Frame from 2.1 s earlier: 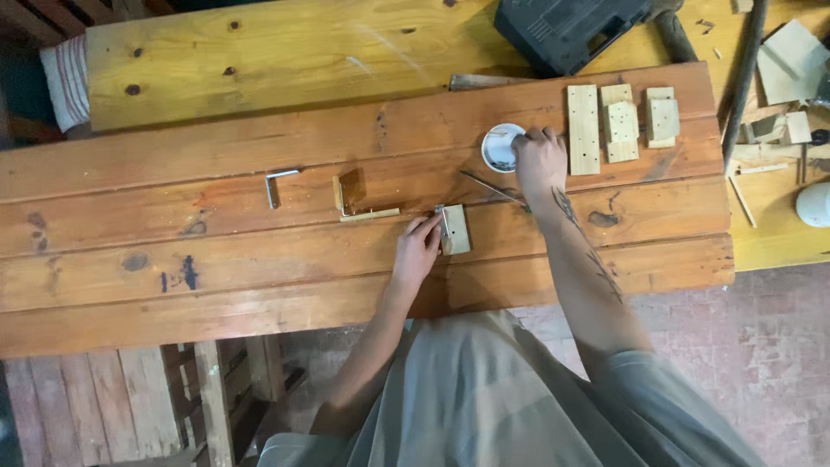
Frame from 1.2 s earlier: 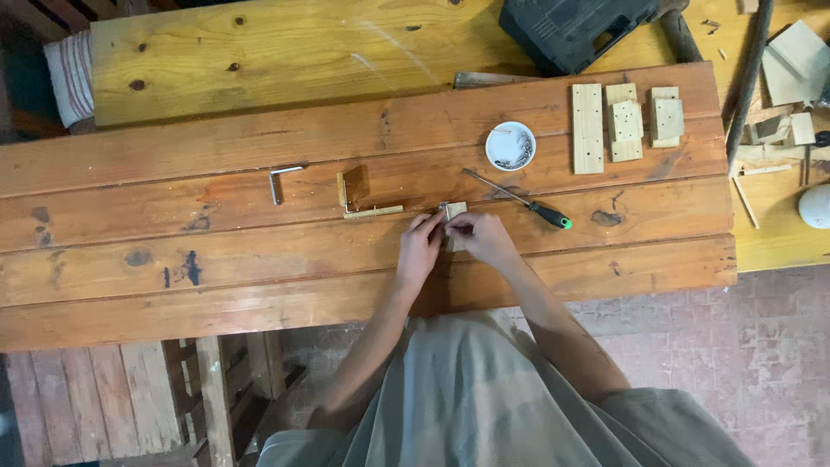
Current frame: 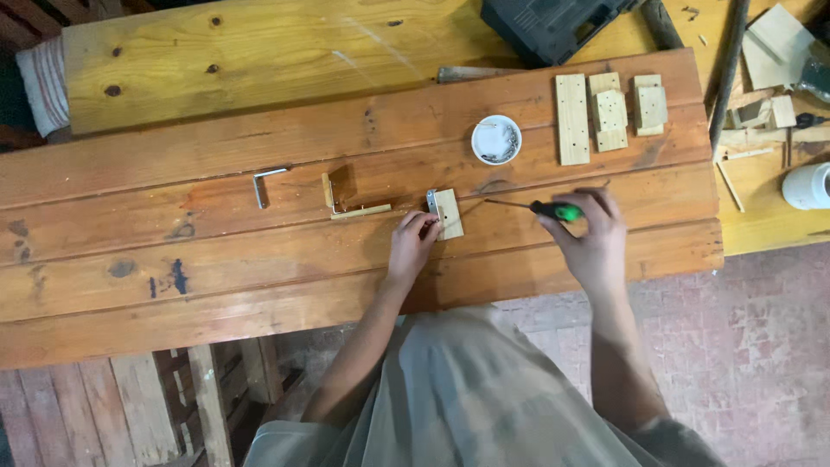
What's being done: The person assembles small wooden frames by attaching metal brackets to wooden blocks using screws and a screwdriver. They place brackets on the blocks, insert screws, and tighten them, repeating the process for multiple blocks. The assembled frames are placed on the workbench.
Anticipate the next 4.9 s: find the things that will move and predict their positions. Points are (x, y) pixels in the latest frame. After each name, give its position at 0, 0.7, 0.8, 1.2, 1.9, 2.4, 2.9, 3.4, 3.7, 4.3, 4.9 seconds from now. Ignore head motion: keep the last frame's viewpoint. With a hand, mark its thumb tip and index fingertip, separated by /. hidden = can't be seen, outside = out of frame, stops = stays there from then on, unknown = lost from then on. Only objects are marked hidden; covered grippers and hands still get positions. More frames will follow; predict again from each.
green and black screwdriver: (539, 208) (464, 216) (466, 216) (457, 208) (444, 213) (439, 221) (462, 210) (457, 199) (449, 216) (458, 209) (519, 203)
right hand: (538, 214)/(553, 197) (458, 217)/(469, 206) (458, 218)/(468, 208) (456, 215)/(458, 192) (451, 227)/(443, 213) (447, 235)/(442, 220) (470, 218)/(467, 201) (455, 212)/(465, 194) (432, 220)/(461, 214) (447, 208)/(471, 196) (529, 191)/(540, 203)

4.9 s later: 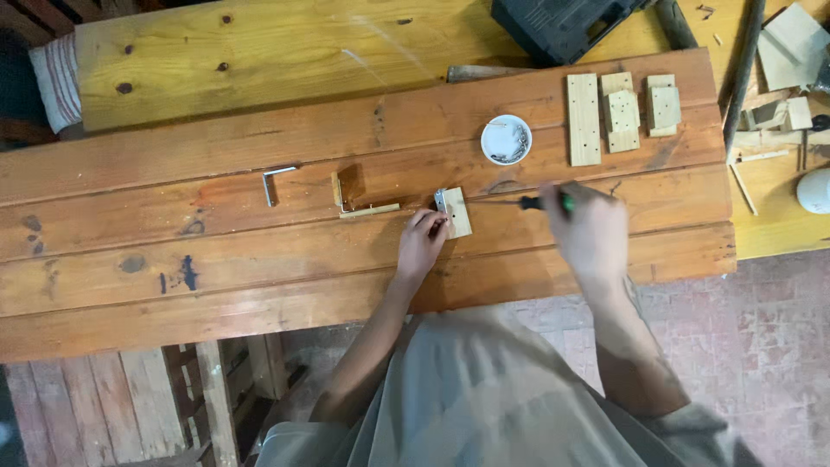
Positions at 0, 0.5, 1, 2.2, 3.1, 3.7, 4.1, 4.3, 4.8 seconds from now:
green and black screwdriver: (532, 202) (515, 196) (523, 200) stops
left hand: (446, 223)/(447, 217) (458, 230)/(434, 206) (461, 236)/(438, 192) (459, 234)/(439, 188) (459, 235)/(440, 189) (458, 235)/(440, 188) (458, 233)/(440, 188) (458, 235)/(436, 188) (441, 210)/(443, 201)
right hand: (542, 191)/(552, 203) (530, 200)/(542, 192) (513, 153)/(513, 157) (459, 201)/(454, 199) (452, 204)/(460, 190) (452, 204)/(463, 187) stops

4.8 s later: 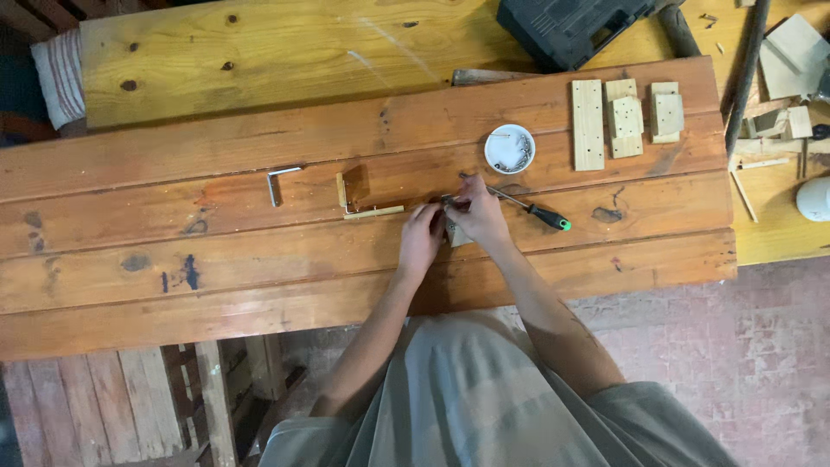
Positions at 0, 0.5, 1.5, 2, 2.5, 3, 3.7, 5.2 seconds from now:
green and black screwdriver: (528, 206) (533, 209) (485, 208) (478, 204) (476, 203) hidden hidden (464, 200)
right hand: (448, 209)/(462, 188) (545, 223)/(560, 212) (479, 208)/(495, 189) (471, 211)/(487, 185) (455, 201)/(488, 195) (450, 237)/(452, 224) (450, 213)/(452, 201) (447, 201)/(483, 197)

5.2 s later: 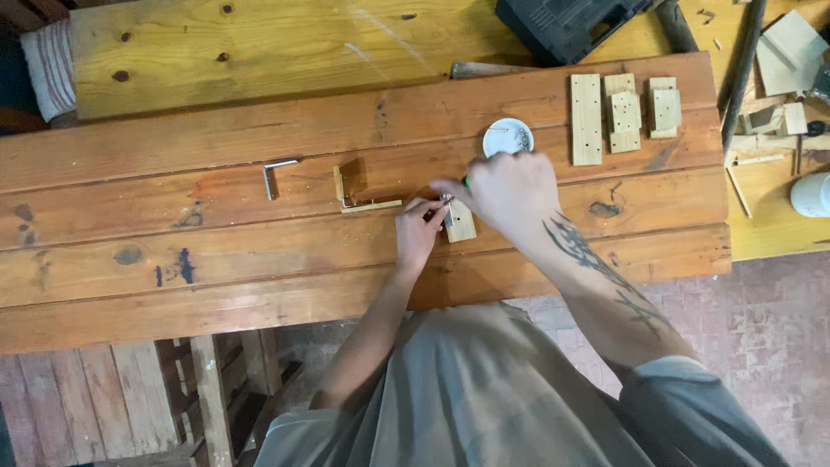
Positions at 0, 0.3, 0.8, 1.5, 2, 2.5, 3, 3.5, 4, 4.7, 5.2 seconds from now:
green and black screwdriver: (466, 183) (464, 180) (461, 176) (597, 212) stops
small wooden block: (459, 219) (459, 222) (459, 222) (464, 238) (462, 250) (461, 254) (469, 252) (468, 249) (468, 248) (455, 259) (413, 233)
metal corner bracket: (447, 209) (446, 209) (446, 209) (463, 218) (474, 232) (471, 238) (478, 238) (477, 233) (479, 235) (469, 248) (426, 218)
long wooden block with holes: (586, 119) (586, 119) (586, 119) (586, 119) (586, 119) (584, 127) (515, 177) (457, 207) (460, 214) stops
left hand: (443, 207)/(441, 201) (443, 207)/(441, 202) (441, 207)/(440, 203) (461, 224)/(461, 218) (466, 234)/(468, 231) (466, 240)/(469, 238) (469, 244)/(468, 233) (463, 245)/(469, 235) (472, 260)/(468, 231) (441, 282)/(436, 249) (422, 252)/(403, 212)
right hand: (446, 190)/(483, 186) (448, 188)/(448, 174) (456, 190)/(468, 174) (578, 236)/(589, 226) (571, 197)/(584, 192) (573, 170)/(586, 179) (541, 217)/(571, 211) (500, 215)/(497, 194) (503, 224)/(499, 201) (477, 243)/(476, 241) (443, 213)/(441, 209)

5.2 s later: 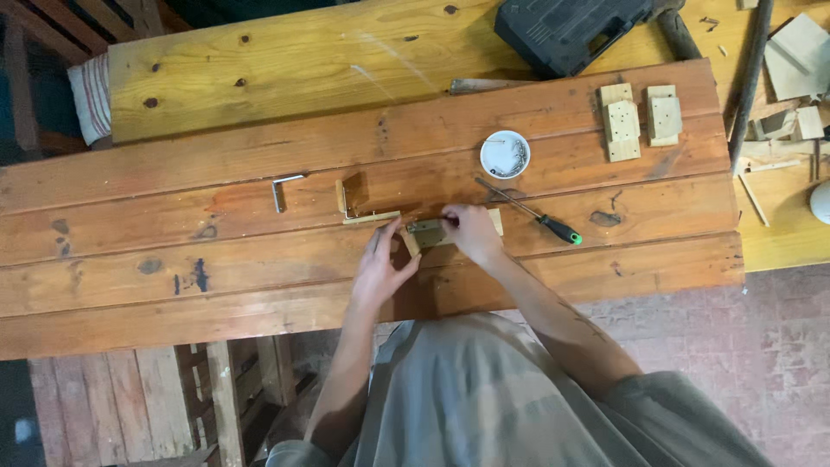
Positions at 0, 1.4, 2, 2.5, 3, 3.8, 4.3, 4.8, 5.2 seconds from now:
small wooden block: (410, 241) (448, 200) stops
metal corner bracket: (423, 227) (459, 209) stops
long wooden block with holes: (456, 228) (453, 249) stops
left hand: (418, 260)/(399, 221) (451, 220)/(442, 226) (455, 239)/(461, 218) (461, 231)/(460, 220) stops
right hand: (441, 223)/(439, 218) (466, 214)/(466, 210) (461, 217)/(466, 214) (495, 178)/(495, 180) (506, 172)/(503, 174) (508, 166)/(504, 167) (502, 171)/(499, 167) (493, 175)/(499, 172) (468, 228)/(471, 224)

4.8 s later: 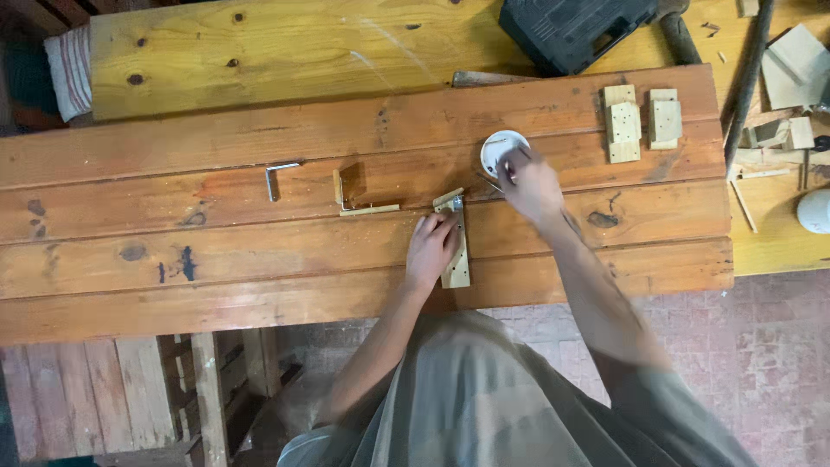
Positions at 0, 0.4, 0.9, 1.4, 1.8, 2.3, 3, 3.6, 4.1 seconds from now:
green and black screwdriver: (587, 229) (587, 229) (587, 229) (547, 221) (609, 216) (532, 220) hidden hidden (552, 221)
right hand: (495, 175)/(501, 173) (467, 227)/(470, 224) (465, 226)/(465, 222) (546, 236)/(558, 217) (532, 225)/(554, 213) (491, 228)/(502, 219) (484, 220)/(486, 203) (480, 231)/(485, 220) (477, 233)/(474, 218)

